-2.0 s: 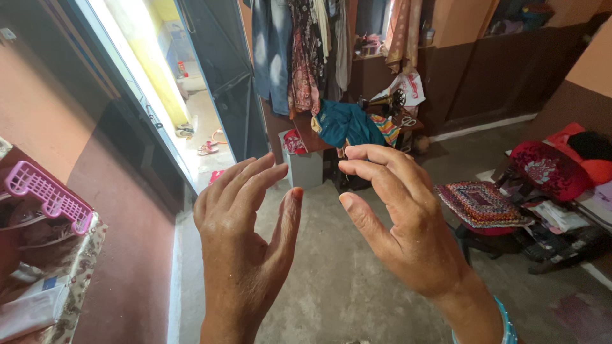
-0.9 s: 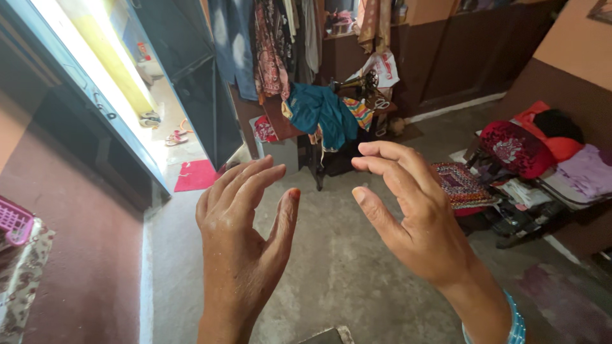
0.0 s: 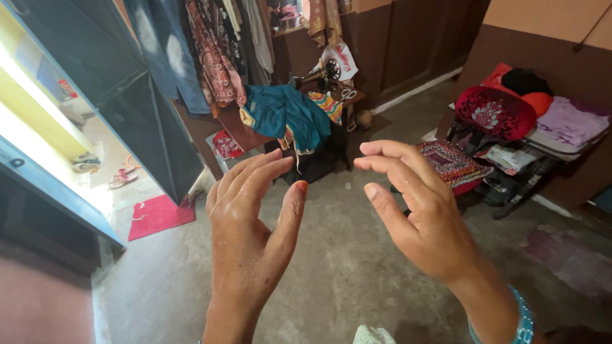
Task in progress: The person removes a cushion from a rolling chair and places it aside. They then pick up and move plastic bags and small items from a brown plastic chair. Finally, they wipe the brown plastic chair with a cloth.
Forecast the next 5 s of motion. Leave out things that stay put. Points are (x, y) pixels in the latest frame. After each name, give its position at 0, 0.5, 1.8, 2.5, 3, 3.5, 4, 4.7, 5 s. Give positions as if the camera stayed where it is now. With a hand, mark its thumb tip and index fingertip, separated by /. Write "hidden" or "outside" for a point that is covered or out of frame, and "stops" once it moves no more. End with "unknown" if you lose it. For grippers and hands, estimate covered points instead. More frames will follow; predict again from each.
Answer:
red rolling chair with woven cushion: (469, 151) (469, 151) (469, 151) (469, 151) (469, 151) (469, 151) (469, 151) (457, 151) (456, 151)
left hand: (303, 186)/(287, 163) (340, 163)/(329, 142) (537, 73)/(532, 65) (542, 65)/(537, 59) (533, 74)/(525, 67) (520, 77)/(512, 70) (511, 88)/(500, 82) (505, 100)/(486, 103) (507, 100)/(491, 103)
right hand: (370, 190)/(361, 166) (385, 166)/(385, 145) (573, 84)/(572, 75) (562, 78)/(559, 72) (552, 82)/(550, 76) (533, 85)/(532, 78) (512, 105)/(517, 88) (514, 109)/(511, 96) (514, 110)/(511, 97)

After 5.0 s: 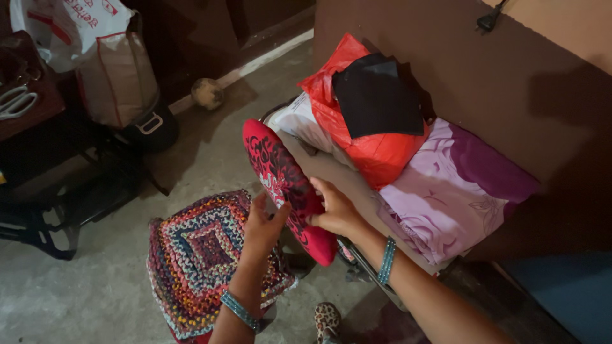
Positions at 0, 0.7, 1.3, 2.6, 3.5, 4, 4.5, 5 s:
red rolling chair with woven cushion: (256, 235) (248, 250) (245, 258) (177, 274) (139, 279) (135, 276) (120, 280) (109, 286)
left hand: (287, 205)/(271, 192) (315, 237)/(275, 202) (317, 242)/(269, 206) outside/(151, 318) outside outside outside outside
right hand: (307, 220)/(311, 177) (291, 186)/(298, 177) (276, 206)/(288, 176) (220, 268)/(187, 257) (153, 317)/(128, 293) (152, 315)/(126, 293) (137, 315)/(109, 294) (109, 337)/(80, 313)

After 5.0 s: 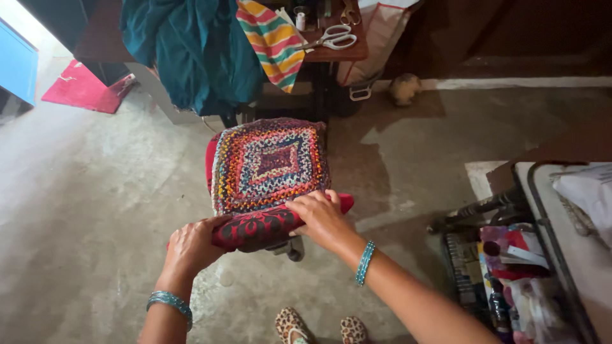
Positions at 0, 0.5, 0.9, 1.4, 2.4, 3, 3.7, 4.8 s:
red rolling chair with woven cushion: (269, 189) (266, 188) (264, 188) (268, 181) (242, 176) stops
left hand: (232, 248)/(231, 217) (216, 245)/(219, 215) (209, 244)/(207, 205) (208, 258)/(188, 226) outside outside outside outside
right hand: (293, 235)/(288, 204) (280, 236)/(278, 205) (279, 236)/(278, 203) (273, 231)/(265, 206) (227, 332)/(209, 315) outside outside outside

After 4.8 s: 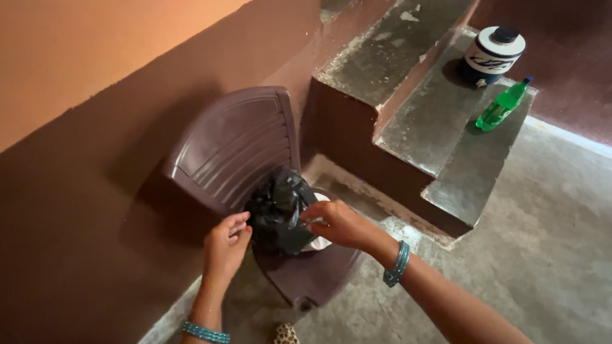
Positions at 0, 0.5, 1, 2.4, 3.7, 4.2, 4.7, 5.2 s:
black plastic bag: (280, 212) (280, 212) (280, 212) (302, 202) (278, 200) (268, 205) (284, 194) (340, 184)
left hand: (249, 226)/(247, 213) (252, 217)/(250, 204) (256, 224)/(252, 211) (259, 220)/(255, 208) (255, 203)/(260, 183) (254, 201)/(257, 187) (267, 168)/(274, 160) (319, 143)/(326, 137)
right hand: (311, 228)/(303, 219) (286, 222)/(282, 213) (283, 215)/(269, 206) (277, 205)/(275, 204) (270, 192)/(264, 187) (263, 185)/(257, 180) (288, 167)/(281, 160) (348, 142)/(343, 136)

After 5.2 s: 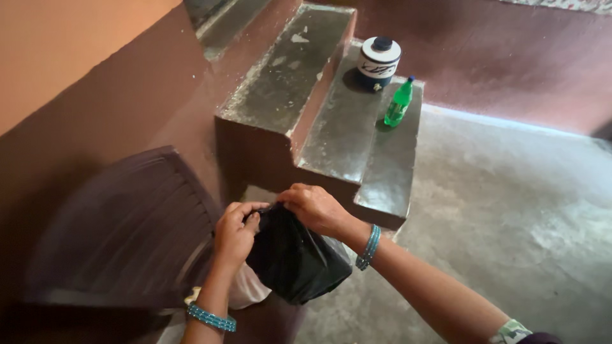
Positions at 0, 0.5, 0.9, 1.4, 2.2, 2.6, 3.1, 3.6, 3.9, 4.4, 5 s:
black plastic bag: (296, 254) (341, 217) (331, 182) (304, 122) (305, 85) (294, 83) (294, 80) (296, 77) (296, 80) (293, 81) (294, 70)
left hand: (258, 215)/(264, 205) (308, 171)/(310, 161) (297, 132)/(296, 123) (278, 82)/(277, 76) (278, 55)/(270, 49) (272, 63)/(263, 60) (276, 65)/(269, 62) (279, 64)/(272, 60) (283, 62)/(277, 58) (281, 67)/(274, 64) (271, 83)/(264, 80)
right hand: (288, 206)/(280, 201) (336, 162)/(327, 160) (325, 121)/(318, 120) (300, 63)/(294, 63) (297, 38)/(291, 38) (289, 41)/(283, 40) (293, 36)/(288, 36) (300, 35)/(297, 35) (309, 40)/(303, 39) (306, 54)/(298, 45) (305, 56)/(299, 44)

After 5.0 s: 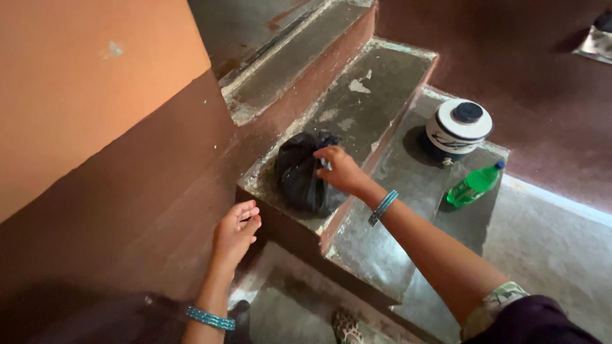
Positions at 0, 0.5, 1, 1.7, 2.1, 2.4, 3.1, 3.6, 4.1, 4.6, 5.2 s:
black plastic bag: (308, 174) (319, 187) (319, 187) (319, 187) (319, 187) (319, 187) (319, 187) hidden hidden hidden hidden
left hand: (258, 217)/(254, 203) (224, 301)/(225, 279) outside outside outside outside outside outside outside outside outside
right hand: (320, 173)/(316, 154) (290, 269)/(283, 245) outside outside outside outside outside outside outside outside outside

